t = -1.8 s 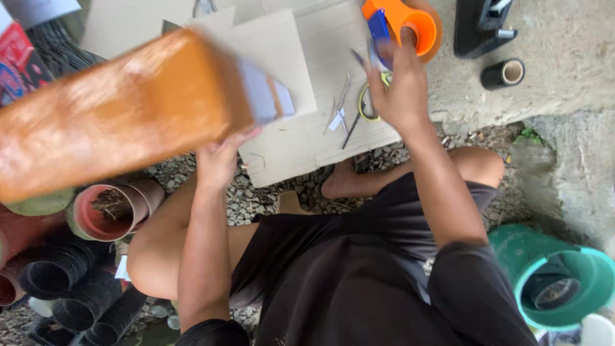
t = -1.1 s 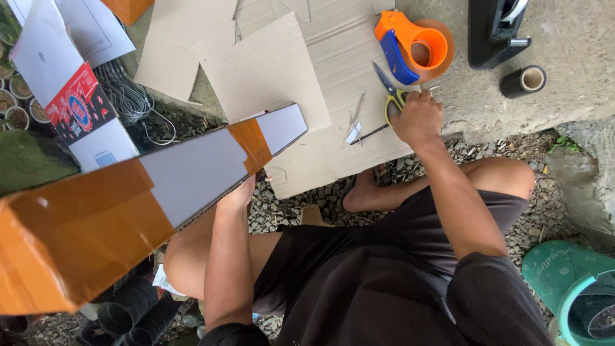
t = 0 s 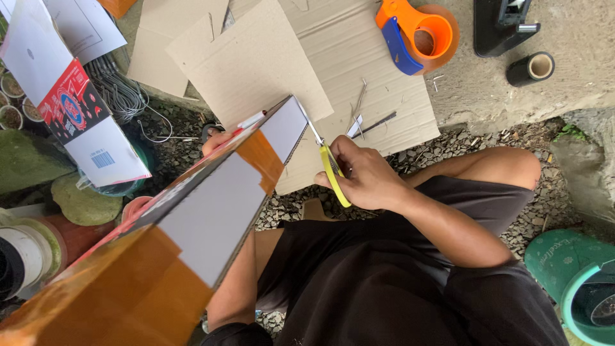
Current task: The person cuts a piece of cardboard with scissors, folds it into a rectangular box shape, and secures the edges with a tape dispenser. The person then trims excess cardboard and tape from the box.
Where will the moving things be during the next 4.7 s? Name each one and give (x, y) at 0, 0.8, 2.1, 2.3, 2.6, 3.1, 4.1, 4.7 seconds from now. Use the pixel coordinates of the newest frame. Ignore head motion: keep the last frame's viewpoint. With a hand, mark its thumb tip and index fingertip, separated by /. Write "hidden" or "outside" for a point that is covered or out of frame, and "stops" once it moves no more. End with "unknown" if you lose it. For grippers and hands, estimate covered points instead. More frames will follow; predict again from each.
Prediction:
long printed box with brown tape: (178, 231) (183, 219) (165, 252) (195, 261) (206, 265) (208, 260) (213, 258) (304, 82)
yellow-handled scissors: (325, 154) (330, 152) (386, 168) (396, 222) (394, 210) (397, 215) (388, 207) (364, 111)
notched brown cardboard sheet: (250, 65) (250, 65) (287, 119) (297, 129) (306, 133) (302, 136) (305, 141) hidden
left hand: (240, 156)/(225, 133) (246, 156)/(233, 136) (240, 160)/(234, 144) (236, 166)/(229, 148) (234, 163)/(227, 146) (233, 164)/(226, 146) (255, 162)/(247, 141) (296, 141)/(289, 117)
right hand: (317, 178)/(336, 163) (323, 166)/(344, 169) (365, 198)/(376, 157) (405, 257)/(411, 236) (383, 238)/(372, 213) (390, 247)/(441, 238) (388, 233)/(399, 217) (321, 140)/(338, 105)

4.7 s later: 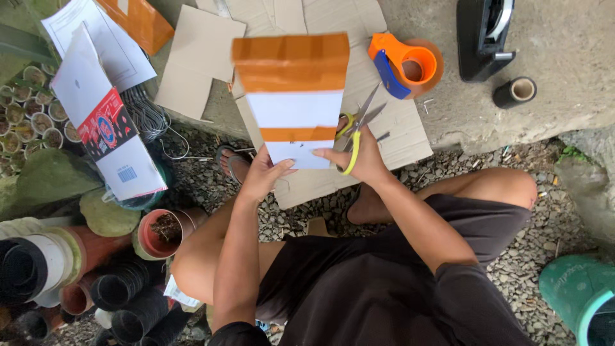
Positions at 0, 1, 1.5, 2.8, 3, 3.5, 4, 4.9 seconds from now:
long printed box with brown tape: (293, 101) (223, 77) stops
yellow-handled scissors: (356, 130) (360, 108) (378, 141) (327, 213) (331, 212) (330, 211) (334, 218) (337, 211)
notched brown cardboard sheet: hidden (246, 118) (294, 109) (305, 124) (310, 133) (305, 130) (305, 143) (315, 140)
left hand: (296, 156)/(291, 135) (208, 164)/(199, 150) (259, 162)/(257, 159) (265, 183)/(257, 180) (267, 190)/(258, 188) (268, 191)/(259, 188) (255, 185)/(265, 186) (265, 183)/(273, 181)
right hand: (316, 155)/(333, 124) (335, 119)/(339, 103) (320, 150)/(333, 123) (323, 234)/(325, 227) (326, 238)/(327, 226) (324, 232)/(333, 231) (329, 238)/(335, 238) (332, 232)/(341, 232)

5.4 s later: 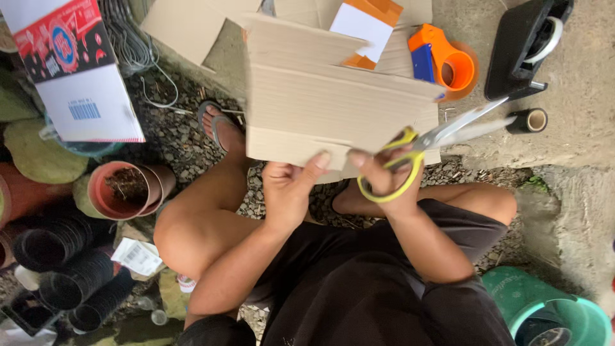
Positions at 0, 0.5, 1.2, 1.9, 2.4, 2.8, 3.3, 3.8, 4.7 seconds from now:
yellow-handled scissors: (418, 149) (410, 64) (354, 200) (346, 198) (341, 199) (342, 196) (343, 200) (344, 198) (347, 194)
notched brown cardboard sheet: (332, 101) (322, 120) (215, 113) (229, 120) (227, 120) (236, 115) (232, 116) (241, 112) (263, 120)
left hand: (323, 159)/(321, 150) (316, 167)/(315, 153) (286, 170)/(289, 164) (294, 170)/(302, 172) (293, 174)/(301, 172) (294, 170)/(299, 165) (292, 173)/(296, 170) (296, 171)/(296, 159) (309, 175)/(312, 165)
right hand: (353, 159)/(376, 141) (387, 105)/(402, 77) (343, 230)/(347, 198) (332, 234)/(340, 198) (327, 235)/(336, 199) (325, 230)/(337, 199) (327, 236)/(340, 201) (326, 227)/(344, 205) (330, 216)/(343, 205)

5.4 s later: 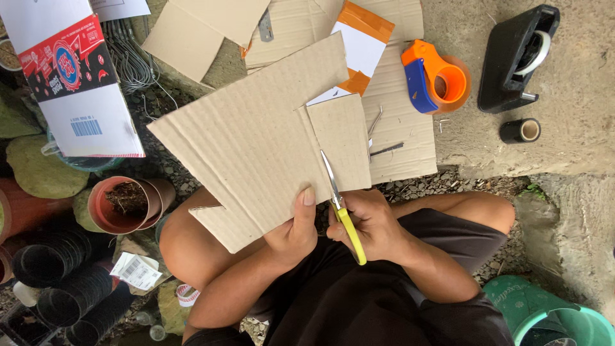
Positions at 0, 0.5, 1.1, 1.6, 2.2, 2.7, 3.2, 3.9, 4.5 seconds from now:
yellow-handled scissors: (341, 208) (339, 210) (336, 209) (339, 208) (330, 186) (375, 157) (406, 127) (363, 166) (399, 106)
notched brown cardboard sheet: (267, 139) (264, 144) (262, 142) (268, 148) (266, 123) (265, 98) (205, 89) (225, 4) (225, 4)
small white and brown cardboard rectangle: hidden hidden hidden hidden hidden hidden (375, 122) (323, 157) (289, 140)
left hand: (307, 194)/(310, 186) (306, 197)/(308, 191) (301, 197)/(301, 186) (302, 199)/(303, 191) (298, 170)/(302, 167) (283, 133)/(286, 124) (247, 120)/(240, 108) (329, 145)/(336, 145) (303, 117)/(317, 113)
right hand: (326, 231)/(336, 221) (325, 235)/(333, 223) (321, 224)/(330, 225) (325, 233)/(330, 220) (320, 195)/(323, 204) (345, 173)/(353, 167) (372, 138)/(387, 135) (348, 177)/(357, 165) (399, 115)/(385, 97)

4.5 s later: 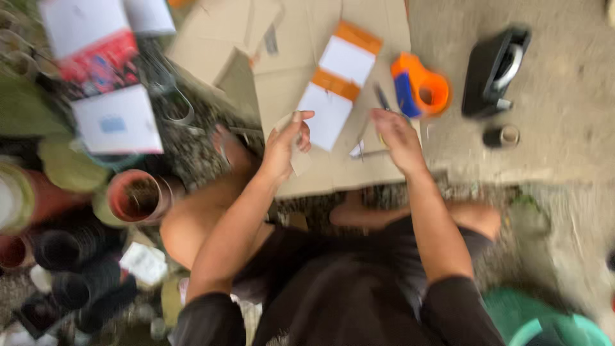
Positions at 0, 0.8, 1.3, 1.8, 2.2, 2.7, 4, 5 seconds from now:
long printed box with brown tape: (336, 85) (336, 85) (336, 85) (336, 85) (336, 85) (360, 91) (354, 143) (329, 166)
small white and brown cardboard rectangle: (286, 135) (304, 114) (296, 129) (331, 140) (381, 176) (412, 161) (396, 134) (360, 158)
left hand: (298, 114)/(312, 112) (271, 76)/(293, 41) (259, 115)/(285, 92) (323, 123)/(321, 98) (357, 126)/(308, 63) (362, 145)/(313, 89) (332, 180)/(299, 151) (336, 182)/(329, 144)
right hand: (379, 112)/(370, 100) (357, 87)/(346, 68) (319, 137)/(310, 131) (336, 151)/(343, 136) (364, 180)/(379, 159) (380, 159)/(403, 145) (371, 152)/(382, 119) (349, 184)/(360, 135)

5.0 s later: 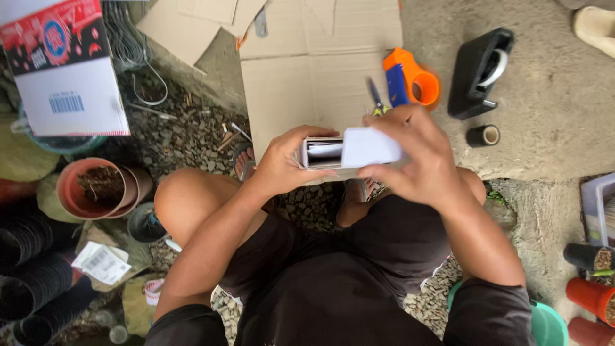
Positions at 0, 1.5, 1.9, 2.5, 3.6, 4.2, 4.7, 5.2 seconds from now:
long printed box with brown tape: (332, 156) (333, 143) (327, 133) (327, 125) (322, 116) (334, 118) (338, 117) (334, 112)
small white and brown cardboard rectangle: (371, 147) (364, 178) (342, 161) (334, 162) (333, 144) (333, 146) (334, 145) (333, 137)
left hand: (336, 174)/(330, 132) (342, 177)/(347, 145) (337, 168)/(329, 117) (337, 161)/(321, 128) (327, 166)/(316, 131) (311, 159)/(303, 135) (312, 163)/(306, 134) (313, 153)/(306, 128)
right hand: (357, 175)/(372, 122) (354, 196)/(367, 155) (340, 187)/(344, 138) (333, 186)/(335, 149) (332, 177)/(334, 131) (356, 165)/(365, 116) (360, 173)/(372, 110) (361, 143)/(373, 99)

